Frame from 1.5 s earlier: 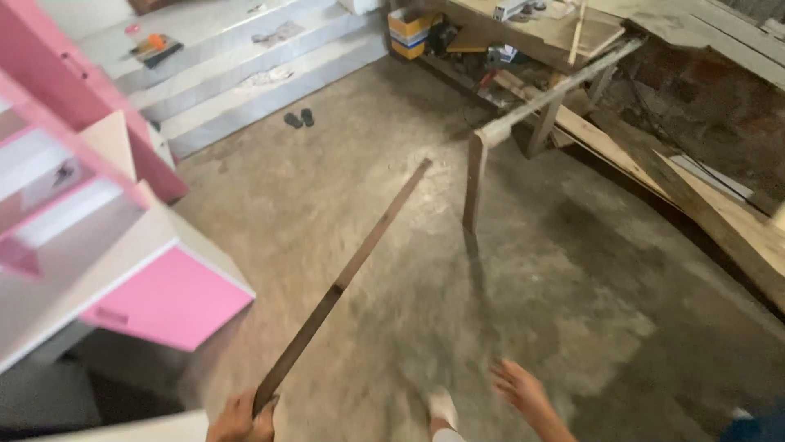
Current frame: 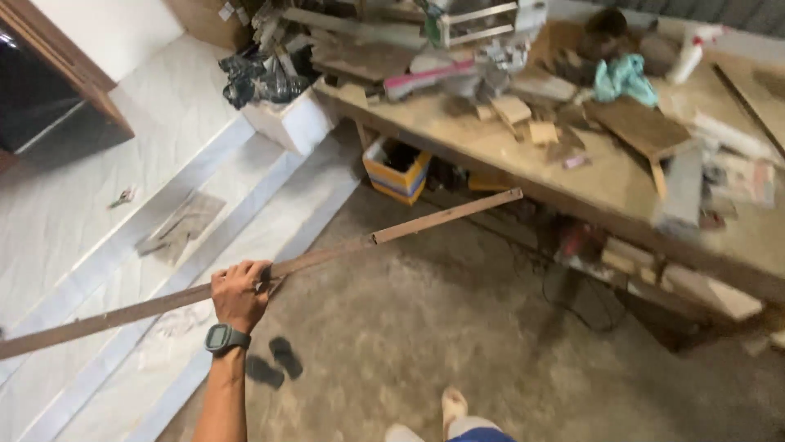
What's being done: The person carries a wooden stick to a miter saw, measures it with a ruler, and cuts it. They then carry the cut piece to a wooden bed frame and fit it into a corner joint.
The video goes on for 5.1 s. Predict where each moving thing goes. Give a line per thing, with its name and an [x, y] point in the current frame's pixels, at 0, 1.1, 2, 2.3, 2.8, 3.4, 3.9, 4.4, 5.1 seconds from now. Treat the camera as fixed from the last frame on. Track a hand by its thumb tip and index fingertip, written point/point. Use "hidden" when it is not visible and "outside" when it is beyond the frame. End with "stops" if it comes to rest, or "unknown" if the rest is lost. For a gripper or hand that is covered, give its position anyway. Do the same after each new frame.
long dark wooden stick: [251, 280] [322, 50] [355, 32] stops
miter saw with green handle: [472, 31] [472, 31] [494, 3] [497, 10] [491, 25] [489, 28] [489, 24] [484, 19] [485, 28]
left hand: [273, 283]/[269, 267] [331, 55]/[332, 49] [363, 41]/[364, 30] [376, 52]/[380, 30] [377, 48]/[387, 36] stops
right hand: [481, 432]/[471, 432] [431, 189]/[429, 198] outside outside [436, 10]/outside [434, 16]/outside [430, 17]/outside [429, 6]/outside [431, 18]/[441, 4]

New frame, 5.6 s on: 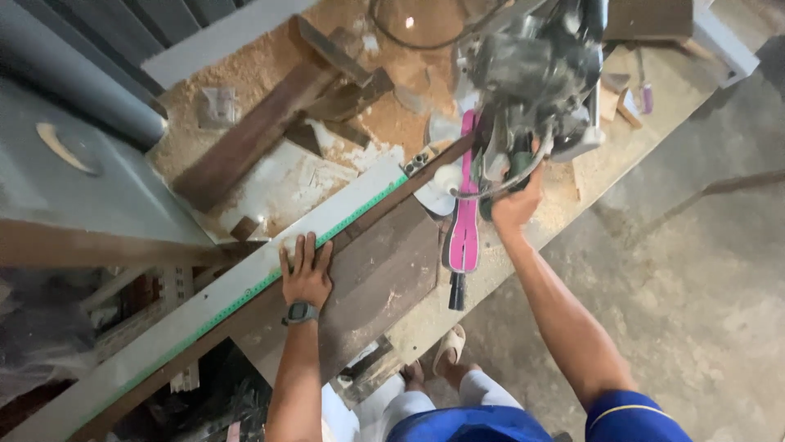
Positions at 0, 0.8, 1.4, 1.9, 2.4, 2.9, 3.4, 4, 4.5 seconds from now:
long dark wooden stick: [264, 302] [263, 305] [257, 308] [274, 303] [290, 289] [313, 273] stops
miter saw with green handle: [530, 88] [532, 87] [544, 82] [549, 52] [558, 55] stops
left hand: [322, 263]/[333, 240] [321, 266]/[333, 242] [325, 259]/[335, 243] [324, 260]/[334, 245] [319, 265]/[320, 248] [356, 244]/[350, 234] [344, 249]/[334, 240] [351, 242]/[336, 239] [349, 235]/[345, 237]
right hand: [507, 163]/[528, 150] [500, 168]/[524, 150] [519, 163]/[554, 104] [560, 98]/[590, 44] [684, 163]/[670, 174] [552, 167]/[551, 149] [537, 125]/[530, 122] [634, 114]/[633, 108] [546, 335]/[541, 324]

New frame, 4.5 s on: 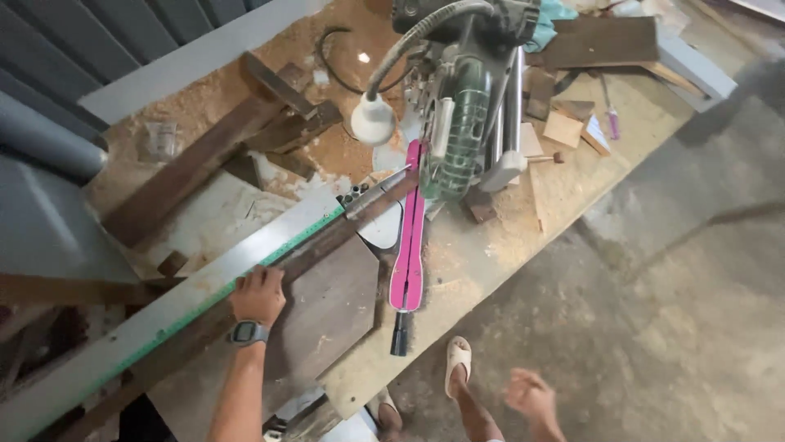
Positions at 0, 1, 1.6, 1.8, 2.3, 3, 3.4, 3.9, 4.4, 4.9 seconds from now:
long dark wooden stick: [239, 309] [220, 310] [222, 305] [250, 291] [218, 313] [235, 302] [244, 296] stops
miter saw with green handle: [472, 74] [467, 80] [460, 78] [463, 86] [458, 89] [463, 106] [462, 114] [461, 104] stops
left hand: [280, 270]/[275, 272] [323, 244]/[311, 240] [282, 268]/[274, 262] [300, 257]/[294, 251] [300, 258]/[294, 250] [306, 256]/[312, 238] [308, 260]/[316, 238] [311, 254]/[313, 236] [304, 255]/[313, 236] [303, 257]/[313, 237]
right hand: [520, 383]/[515, 369] [439, 130]/[481, 46] [449, 131]/[460, 53] [449, 132]/[460, 60] [448, 130]/[457, 64] [423, 193]/[445, 129] [424, 205]/[444, 153] [427, 197]/[453, 123] [427, 205]/[458, 132] [421, 213]/[450, 150]

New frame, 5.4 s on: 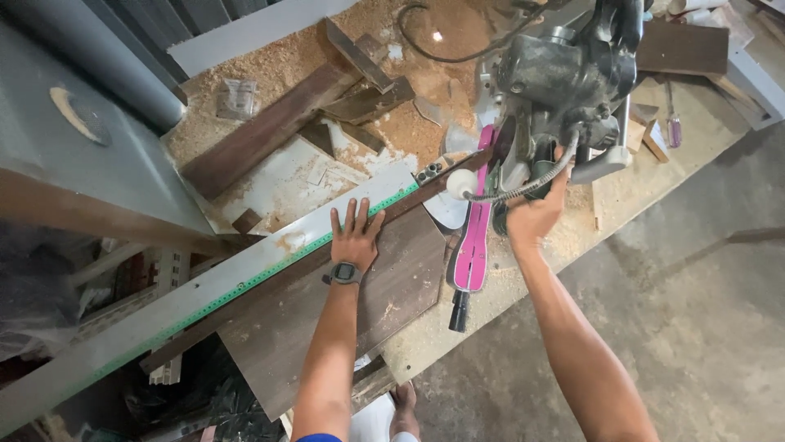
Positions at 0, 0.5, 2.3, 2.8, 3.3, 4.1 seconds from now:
short wooden brace with mitered ends: hidden hidden hidden [531, 135] [679, 138] outside
miter saw with green handle: [561, 98] [557, 107] [599, 66] [599, 66] [599, 66] hidden
left hand: [373, 227]/[388, 210] [372, 229]/[388, 210] [371, 352]/[363, 336] unknown
right hand: [513, 176]/[556, 149] [520, 180]/[546, 157] [744, 108]/[756, 92] [528, 149]/[534, 118] [723, 143]/[718, 144] outside

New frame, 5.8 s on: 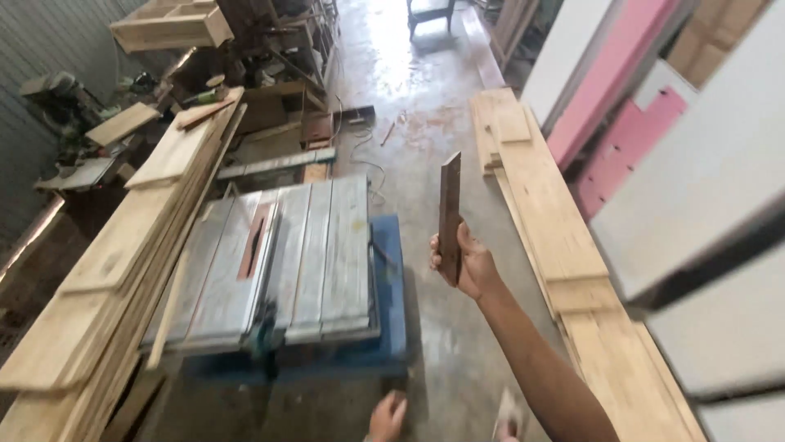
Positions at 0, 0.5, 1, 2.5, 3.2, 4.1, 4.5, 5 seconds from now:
short wooden brace with mitered ends: [450, 221] [431, 84] [411, 12] outside outside outside stops
right hand: [461, 221]/[436, 233] [438, 82]/[421, 86] [415, 11]/[406, 14] outside outside outside stops

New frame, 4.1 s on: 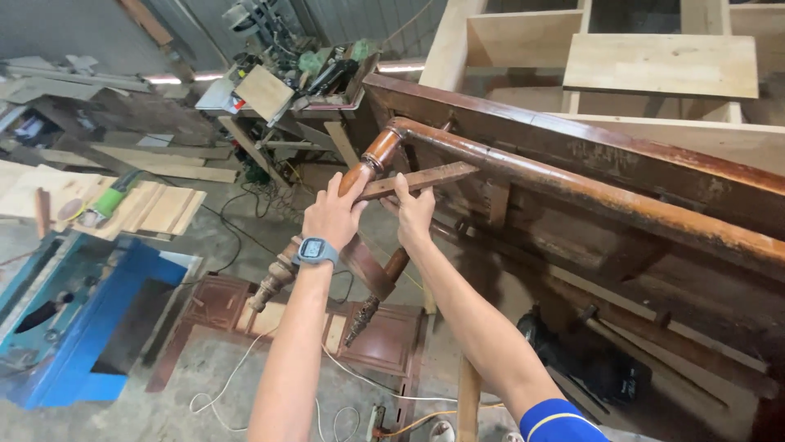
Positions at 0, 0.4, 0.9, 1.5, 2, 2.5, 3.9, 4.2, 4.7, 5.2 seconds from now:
left hand: [365, 204]/[367, 171] [363, 202]/[363, 173] [364, 203]/[370, 185] [366, 203]/[371, 186] [366, 203]/[361, 174] [352, 203]/[363, 173] [372, 200]/[360, 165] [384, 201]/[387, 167] [386, 200]/[387, 175] [388, 202]/[391, 173]
right hand: [396, 174]/[415, 174] [398, 175]/[410, 174] [397, 173]/[404, 174] [397, 175]/[403, 178] [398, 175]/[408, 173] [397, 176]/[406, 179] [406, 172]/[420, 172] [401, 171]/[417, 170] [434, 202]/[449, 184] [465, 178]/[463, 156]

